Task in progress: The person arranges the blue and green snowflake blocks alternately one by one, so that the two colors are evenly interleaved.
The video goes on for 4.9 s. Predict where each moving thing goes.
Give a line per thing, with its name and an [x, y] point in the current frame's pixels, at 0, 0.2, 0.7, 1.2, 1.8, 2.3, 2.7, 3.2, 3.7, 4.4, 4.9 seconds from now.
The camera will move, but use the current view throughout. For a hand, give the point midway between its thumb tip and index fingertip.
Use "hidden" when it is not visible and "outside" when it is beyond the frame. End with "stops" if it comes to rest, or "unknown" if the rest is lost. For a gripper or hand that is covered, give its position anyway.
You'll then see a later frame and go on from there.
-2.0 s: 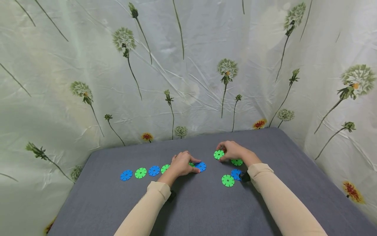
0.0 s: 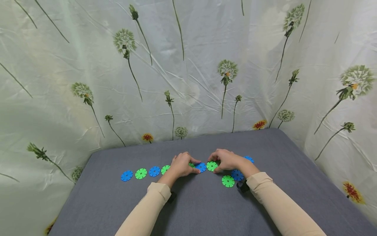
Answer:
green snowflake block: [228, 181] [228, 181] [228, 181] [228, 181] [228, 181] [228, 181] [230, 184] [234, 189] stops
left hand: [200, 169] [200, 168] [200, 168] [200, 167] [204, 165] [211, 165] [212, 167] stops
right hand: [209, 169] [209, 169] [208, 169] [211, 167] [226, 172] [226, 180] [227, 184] [230, 189] [236, 179] stops

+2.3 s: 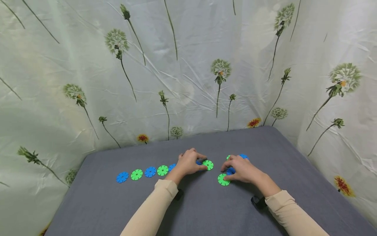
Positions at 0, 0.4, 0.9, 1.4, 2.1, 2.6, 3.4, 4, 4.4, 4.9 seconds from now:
blue snowflake block: [231, 172] [231, 172] [231, 172] [234, 174] [234, 174] [234, 175] [226, 162] [221, 163] stops
green snowflake block: [224, 180] [226, 182] [229, 187] stops
right hand: [221, 178] [222, 182] [226, 187] [231, 177] [231, 177] [231, 178] [224, 165] [219, 165] stops

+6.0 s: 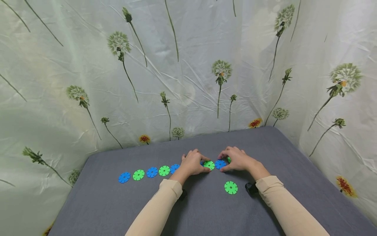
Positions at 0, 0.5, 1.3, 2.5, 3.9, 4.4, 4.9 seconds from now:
left hand: [210, 167] [210, 167] [218, 165] [221, 165] stops
right hand: [218, 166] [226, 162] [233, 161] [230, 163] [231, 168] stops

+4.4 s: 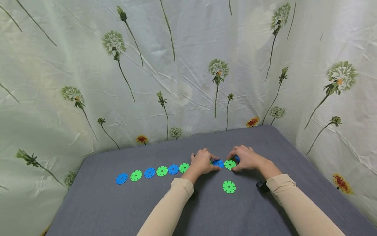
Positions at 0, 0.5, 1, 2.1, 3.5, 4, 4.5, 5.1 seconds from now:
left hand: [219, 165] [219, 165] [219, 163] [228, 162] stops
right hand: [228, 167] [228, 165] [230, 162] [242, 160] [241, 163] [240, 164] [241, 163] [236, 180]

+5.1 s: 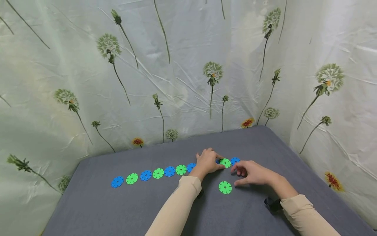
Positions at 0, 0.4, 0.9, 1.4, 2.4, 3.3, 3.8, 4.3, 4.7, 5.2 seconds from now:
green snowflake block: [225, 187] [225, 187] [225, 187] [225, 188] [226, 192] [248, 180] [250, 176] [252, 169] [249, 162] [246, 160]
right hand: [232, 180] [228, 189] [226, 190] [227, 190] [223, 196] [242, 186] [248, 179] [249, 172] [247, 164] [244, 161]

